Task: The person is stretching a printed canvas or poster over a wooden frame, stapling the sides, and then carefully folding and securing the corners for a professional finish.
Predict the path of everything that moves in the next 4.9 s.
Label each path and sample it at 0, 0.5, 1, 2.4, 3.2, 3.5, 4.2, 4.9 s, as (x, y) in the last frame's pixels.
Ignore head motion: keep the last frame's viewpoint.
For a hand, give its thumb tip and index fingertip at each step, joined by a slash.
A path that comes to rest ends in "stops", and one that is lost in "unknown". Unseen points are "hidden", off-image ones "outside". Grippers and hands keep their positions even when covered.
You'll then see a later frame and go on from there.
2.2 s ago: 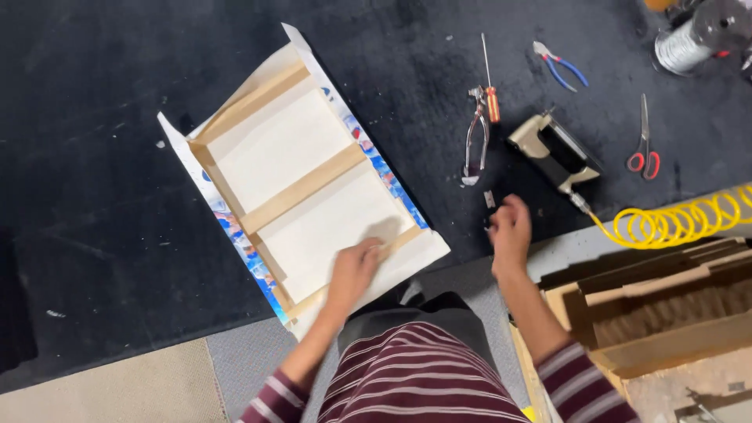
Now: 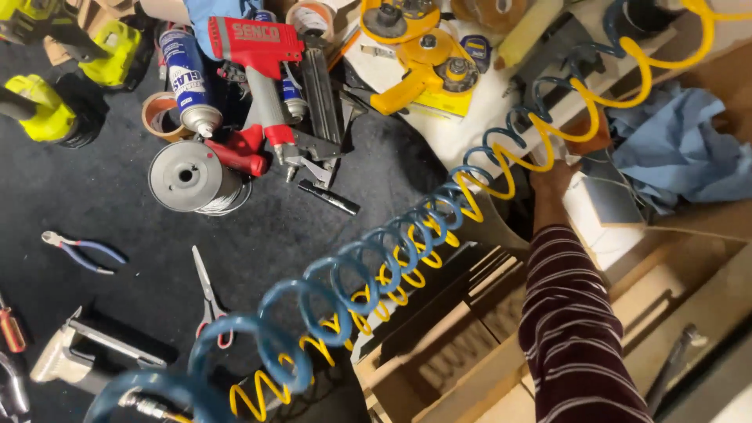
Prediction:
small claw hammer with red and black handle: hidden hidden hidden (99, 303) outside outside outside outside
right hand: (542, 172)/(557, 168) (529, 193)/(539, 193) (490, 277)/(491, 271) (284, 389)/(279, 389) outside outside outside outside

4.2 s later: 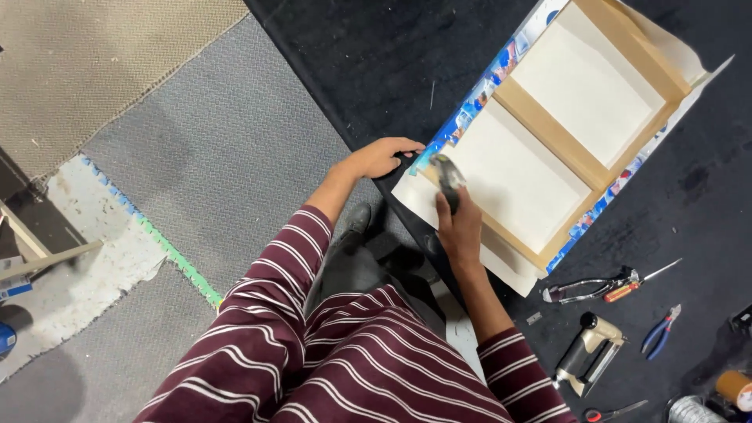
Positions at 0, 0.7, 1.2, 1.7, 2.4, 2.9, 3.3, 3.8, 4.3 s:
printed canvas on wooden stretcher frame: (552, 134) (541, 132) (540, 126) (535, 122) (518, 147) (493, 166) (503, 161) (489, 149) (489, 150)
small claw hammer with red and black handle: (449, 188) (512, 248) outside outside stops
beige pneumatic staple gun: (590, 352) (590, 352) (590, 352) (590, 352) (590, 333) (549, 337) (508, 341) (460, 346) (452, 345)
left hand: (397, 160)/(425, 145) (419, 163)/(424, 141) (477, 173)/(468, 165) (555, 282)/(535, 250) (479, 286)/(480, 269) (450, 287)/(452, 286) (459, 281)/(462, 287) (456, 273)/(458, 274) (453, 276)/(456, 275)
right hand: (441, 190)/(446, 199) (500, 252)/(492, 260) outside (605, 385)/(621, 381) (565, 327)/(587, 319) unknown

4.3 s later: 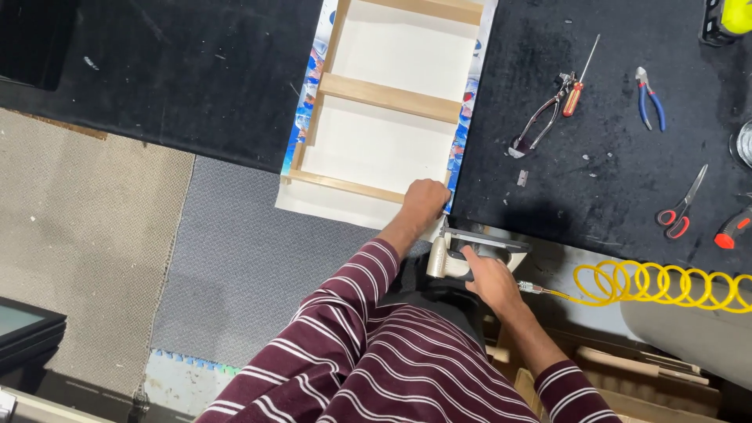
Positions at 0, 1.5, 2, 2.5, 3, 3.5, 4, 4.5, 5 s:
beige pneumatic staple gun: (470, 255) hidden hidden (573, 174) (418, 221) (340, 220) (339, 216) (343, 220) (515, 223)
yellow coiled air hose: (664, 286) hidden hidden hidden (563, 261) (509, 235) (500, 225) (501, 233) (678, 283)
left hand: (433, 206)/(435, 203) (429, 208)/(428, 204) (423, 214)/(426, 195) (265, 189)/(276, 146) (292, 179)/(316, 161) (299, 183)/(309, 165) (302, 185)/(313, 165) (300, 185)/(307, 167) (301, 180)/(306, 164)

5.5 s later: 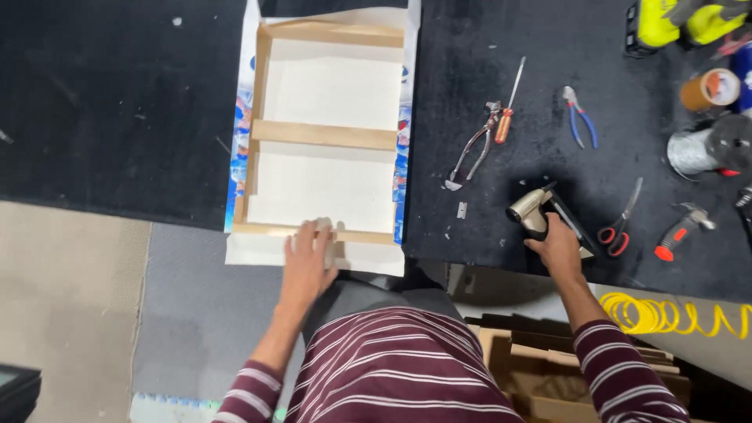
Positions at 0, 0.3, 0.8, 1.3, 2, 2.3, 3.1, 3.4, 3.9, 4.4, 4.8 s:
printed canvas on wooden stretcher frame: (324, 136) (327, 138) (328, 138) (274, 138) (240, 113) (276, 112) (303, 118) stops
orange-handled screwdriver: (509, 107) (509, 107) (509, 107) (509, 107) (509, 107) (509, 107) (512, 164) (465, 263) (356, 289) (352, 277) (353, 268)
yellow coiled air hose: (670, 315) (670, 315) (648, 306) stops
left hand: (331, 268)/(328, 226) (333, 242)/(314, 221) (415, 249)/(383, 229) (239, 261)/(233, 248) (348, 158)/(342, 138) (304, 230)/(320, 201) (398, 233)/(399, 231) (398, 233)/(391, 229) (395, 227)/(387, 223) (398, 227)/(387, 221) (394, 225)/(386, 214)
right hand: (527, 242)/(546, 218) (525, 229)/(548, 197) (494, 203)/(510, 178) (496, 203)/(507, 182) (468, 208)/(482, 190) (494, 154)/(500, 133) (521, 183)/(514, 173) (458, 282)/(451, 278) (350, 302)/(354, 294) (344, 298)/(354, 277) (343, 294)/(353, 271)

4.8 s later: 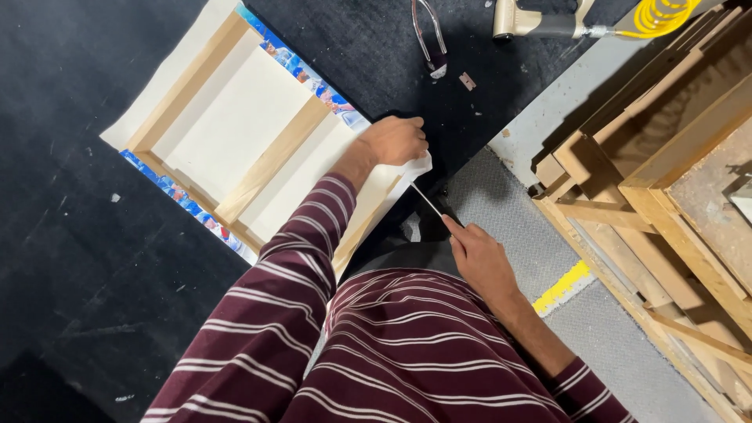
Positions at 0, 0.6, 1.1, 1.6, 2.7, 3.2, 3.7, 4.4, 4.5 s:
orange-handled screwdriver: (442, 216) (434, 209) (430, 210) (427, 215) (434, 214) (433, 210) (434, 206) (421, 203) (422, 202)
left hand: (428, 154)/(412, 154) (426, 153)/(414, 150) (422, 152)/(414, 151) (426, 152)/(413, 151) (424, 152)/(411, 150) (424, 151)/(412, 150) (423, 151)/(410, 148) (406, 183)/(404, 176) (404, 183)/(399, 179)
right hand: (454, 240)/(441, 218) (445, 239)/(434, 216) (440, 247)/(429, 219) (432, 249)/(427, 222) (440, 238)/(432, 218) (437, 234)/(431, 212) (437, 220)/(430, 203) (421, 207)/(418, 212) (419, 206)/(417, 208)

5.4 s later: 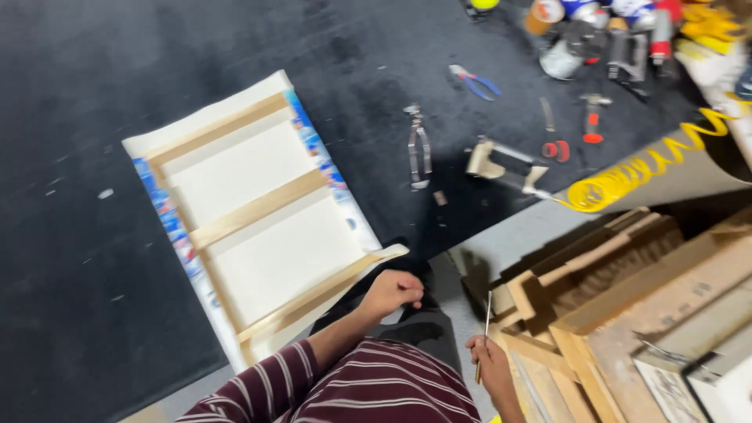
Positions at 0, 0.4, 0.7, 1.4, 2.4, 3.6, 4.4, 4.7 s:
printed canvas on wooden stretcher frame: (259, 209) (259, 209) (259, 209) (259, 209) (255, 208) (259, 198) (274, 218) (269, 223)
orange-handled screwdriver: (485, 338) (595, 330) (636, 321) (490, 194) (385, 243) stops
left hand: (421, 296)/(420, 300) (668, 213)/(669, 209) (707, 185)/(692, 197) (596, 296)/(591, 264) (401, 264)/(389, 280) (376, 290)/(372, 290) (314, 336)/(312, 326) (373, 303)/(374, 316)
right hand: (479, 337)/(466, 350) (552, 335)/(535, 342) (589, 330)/(568, 335) (473, 205)/(457, 189) (430, 205)/(429, 194) (409, 214)/(401, 205) (387, 307)/(392, 287) (386, 316)/(388, 310)

